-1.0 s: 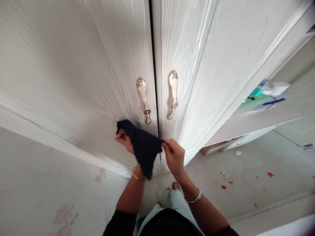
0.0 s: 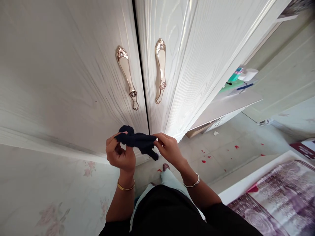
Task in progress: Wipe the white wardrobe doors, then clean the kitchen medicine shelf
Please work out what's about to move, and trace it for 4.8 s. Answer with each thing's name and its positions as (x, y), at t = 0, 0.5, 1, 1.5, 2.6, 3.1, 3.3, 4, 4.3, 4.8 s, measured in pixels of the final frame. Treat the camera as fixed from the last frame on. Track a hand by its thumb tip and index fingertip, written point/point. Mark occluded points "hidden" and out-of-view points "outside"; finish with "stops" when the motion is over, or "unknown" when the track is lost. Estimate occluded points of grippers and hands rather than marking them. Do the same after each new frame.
dark navy cleaning cloth: (139, 141) (146, 138) (155, 113) (150, 112) (155, 87) (150, 70) (152, 72) (146, 78) (147, 90) (134, 86)
left hand: (127, 137)/(120, 138) (130, 138)/(136, 136) (142, 132)/(144, 132) (139, 125)/(139, 123) (149, 118)/(150, 114) (142, 101)/(142, 91) (143, 101)/(143, 92) (135, 99)/(138, 86) (130, 103)/(129, 92) (133, 100)/(116, 78)
right hand: (154, 140)/(150, 138) (173, 131)/(170, 130) (168, 103)/(170, 103) (161, 102)/(159, 104) (165, 66)/(165, 76) (165, 37)/(165, 49) (168, 38)/(165, 47) (167, 43)/(166, 49) (167, 75)/(167, 78) (137, 101)/(133, 92)

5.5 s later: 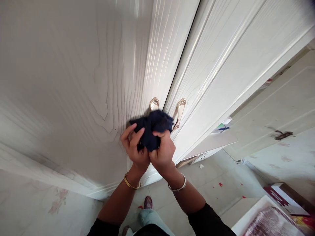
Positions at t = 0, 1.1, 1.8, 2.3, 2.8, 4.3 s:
dark navy cleaning cloth: (154, 127) (157, 122) (156, 118) (158, 124) (155, 130) (151, 140)
left hand: (145, 136)/(142, 128) (153, 131)/(151, 114) (152, 130)/(150, 116) (154, 131)/(150, 117) (158, 133)/(155, 121) (144, 142)/(144, 137)
right hand: (152, 140)/(149, 134) (155, 138)/(156, 129) (154, 135)/(154, 127) (156, 137)/(157, 131) (154, 142)/(155, 137) (155, 138)/(160, 142)

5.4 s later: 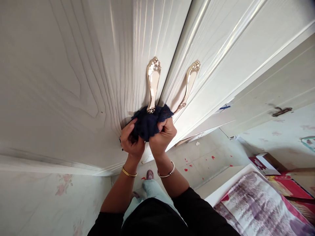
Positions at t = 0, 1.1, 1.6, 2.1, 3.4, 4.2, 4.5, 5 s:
dark navy cleaning cloth: (149, 122) (144, 134) (148, 125) (139, 138) (149, 126) (154, 128) (160, 126) (227, 70)
left hand: (142, 130)/(132, 127) (133, 149)/(131, 145) (134, 148)/(130, 147) (128, 145)/(125, 143) (130, 139)/(127, 135) (154, 119)/(144, 100) (155, 118)/(154, 120) (158, 131)/(158, 131)
right hand: (153, 122)/(160, 134) (148, 131)/(148, 140) (160, 118)/(155, 132) (138, 140)/(136, 137) (140, 130)/(153, 112) (142, 136)/(153, 125) (150, 132)/(163, 118) unknown

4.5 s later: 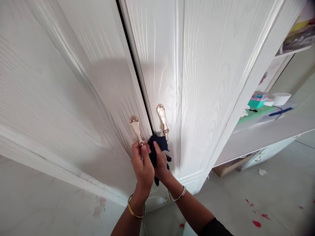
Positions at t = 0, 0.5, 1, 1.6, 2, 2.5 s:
dark navy cleaning cloth: (157, 149) (141, 123) (112, 67) (159, 166) (152, 138) (158, 170)
left hand: (143, 145)/(146, 146) (141, 154)/(148, 154) (141, 156)/(149, 157) (139, 156)/(145, 155) (140, 155)/(145, 155) (141, 151)/(144, 153)
right hand: (152, 156)/(155, 144) (128, 117)/(133, 72) unknown

